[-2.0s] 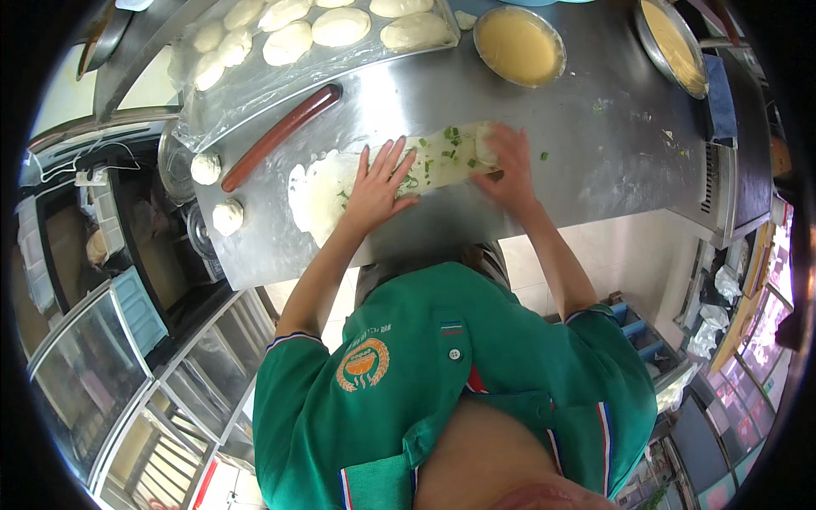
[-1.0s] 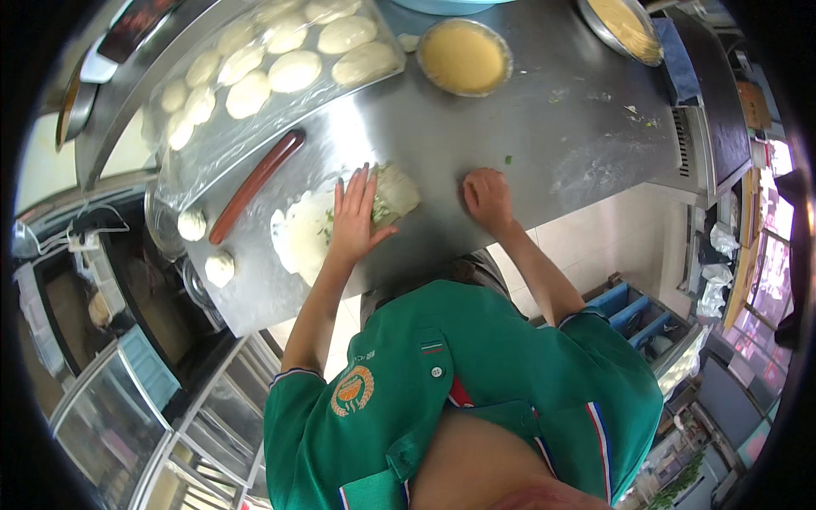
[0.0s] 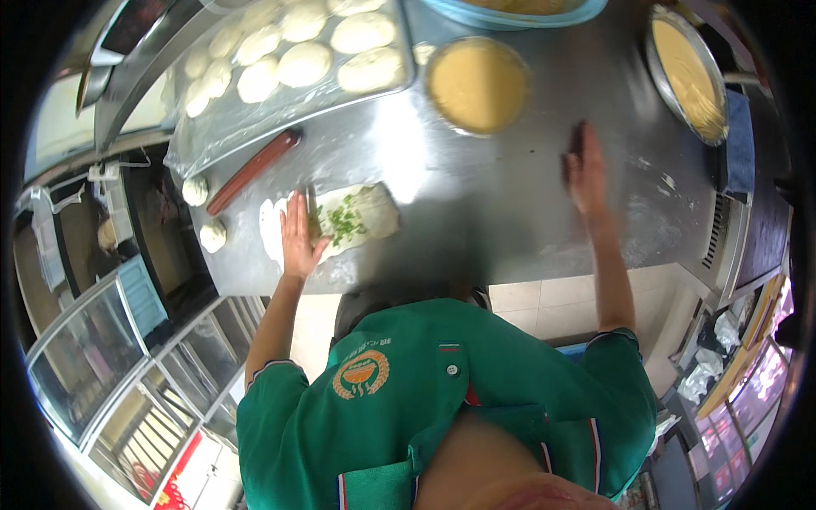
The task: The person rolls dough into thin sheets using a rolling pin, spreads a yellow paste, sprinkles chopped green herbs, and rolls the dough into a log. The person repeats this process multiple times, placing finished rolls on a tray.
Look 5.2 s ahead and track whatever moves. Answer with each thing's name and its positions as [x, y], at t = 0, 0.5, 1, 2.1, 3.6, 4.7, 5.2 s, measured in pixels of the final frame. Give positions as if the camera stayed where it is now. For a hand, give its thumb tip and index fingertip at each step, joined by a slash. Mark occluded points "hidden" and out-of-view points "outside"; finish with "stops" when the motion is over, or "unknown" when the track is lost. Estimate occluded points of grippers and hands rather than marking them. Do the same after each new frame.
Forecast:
herb-filled dough sheet / roll: [331, 222] [333, 224] [338, 222] [289, 238] [267, 245] [300, 211] [304, 209]
left hand: [335, 237]/[300, 196] [307, 227]/[279, 192] [341, 237]/[331, 189] [278, 215]/[281, 189] [255, 218]/[267, 197] [277, 215]/[278, 197] [278, 206]/[283, 206]
right hand: [573, 153]/[588, 127] [318, 168]/[302, 148] [391, 191]/[399, 164] [293, 259]/[282, 230] [280, 253]/[276, 228] [324, 218]/[322, 201] [328, 213]/[329, 208]

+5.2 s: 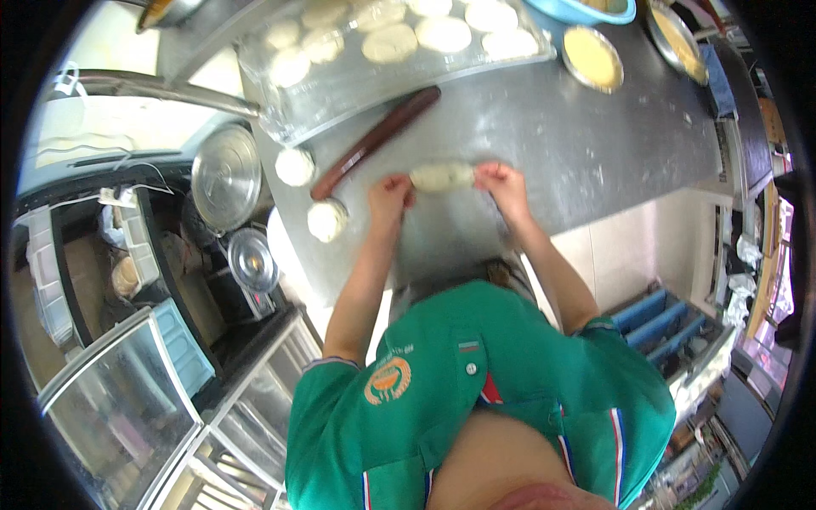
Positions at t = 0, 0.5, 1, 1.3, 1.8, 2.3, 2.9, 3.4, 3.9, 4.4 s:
herb-filled dough sheet / roll: [442, 177] [449, 186] [454, 190] [462, 180] [460, 183] [461, 181] [449, 189] [450, 184] [441, 164] [423, 173]
left hand: [408, 178]/[412, 180] [445, 190]/[446, 180] [453, 182]/[441, 178] [460, 180]/[449, 158] [452, 176]/[452, 154] [463, 181]/[458, 162] [447, 219]/[436, 186] [431, 197]/[438, 174] [403, 169]/[421, 167] [407, 159]/[414, 154]
right hand: [474, 175]/[471, 172] [465, 182]/[457, 176] [458, 183]/[458, 185] [473, 175]/[474, 174] [486, 167]/[484, 162] [518, 138]/[511, 129] [449, 202]/[443, 174] [450, 214]/[455, 184] [427, 165]/[428, 155] [446, 155]/[410, 146]

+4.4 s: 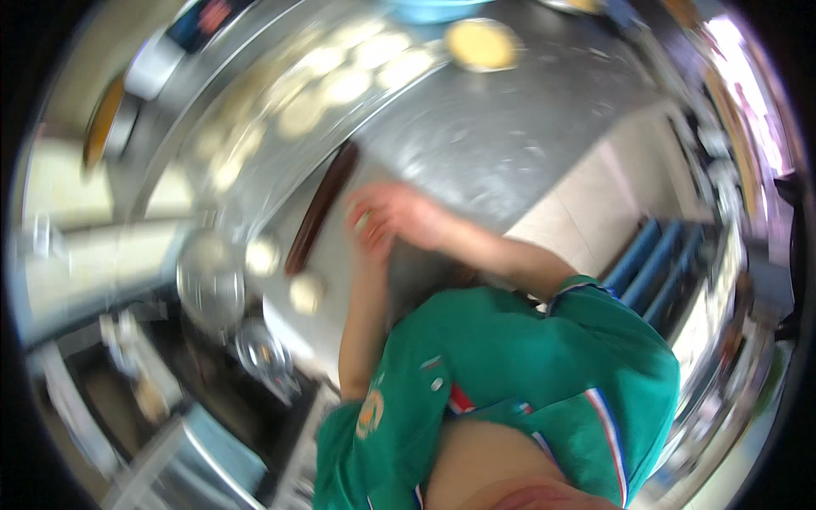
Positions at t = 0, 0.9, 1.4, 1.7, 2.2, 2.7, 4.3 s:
herb-filled dough sheet / roll: [366, 221] [413, 210] [413, 208] [370, 182] [251, 194] [257, 201] [257, 201]
coiled dough bun: [263, 255] [263, 255] [263, 255] [263, 255] [271, 248] [253, 270] hidden
coiled dough bun: [306, 293] [306, 293] [306, 293] [306, 293] [306, 293] [306, 293] [283, 140]
left hand: [359, 211]/[363, 205] [394, 188]/[411, 177] [340, 214]/[336, 213] [281, 206]/[275, 218] [288, 246]/[237, 250] [263, 251]/[238, 262] [295, 133]/[274, 127]
right hand: [379, 198]/[349, 202] [395, 221]/[400, 198] [410, 227]/[398, 198] [354, 180]/[356, 173] [246, 211]/[241, 185] [312, 208]/[299, 189] [376, 139]/[366, 116]

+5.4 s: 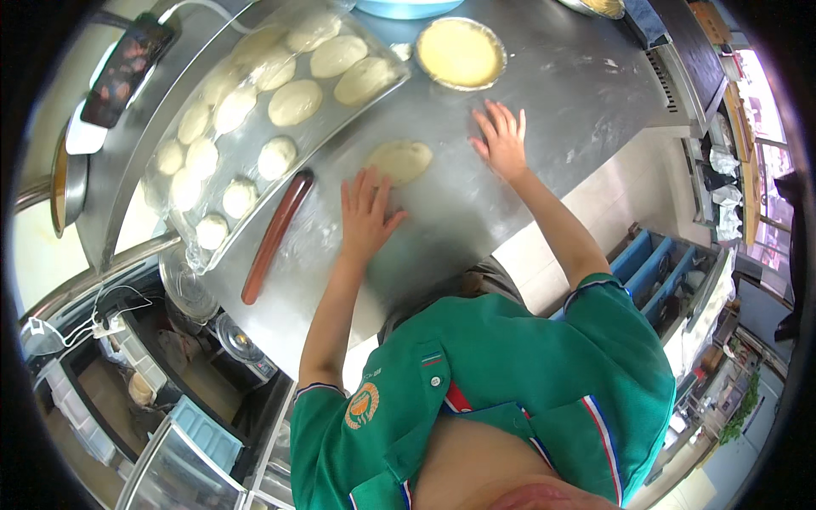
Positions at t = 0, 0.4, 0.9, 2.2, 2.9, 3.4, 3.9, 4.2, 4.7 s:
plain dough piece: [398, 163] [358, 139] [433, 183] [408, 194] [405, 210] [417, 200] [425, 192] [434, 184] [445, 175]
left hand: [399, 207]/[383, 171] [354, 128]/[354, 129] [443, 201]/[417, 169] [387, 217]/[358, 198] [377, 262]/[340, 243] [408, 251]/[376, 215] [488, 200]/[465, 157] [517, 179]/[496, 134] [530, 170]/[516, 127]
right hand: [470, 145]/[473, 117] [468, 117]/[464, 98] [435, 161]/[420, 139] [446, 164]/[437, 134] [466, 170]/[453, 162] [508, 139]/[495, 132] [515, 132]/[508, 123] [521, 133]/[515, 127] [531, 111]/[528, 108]

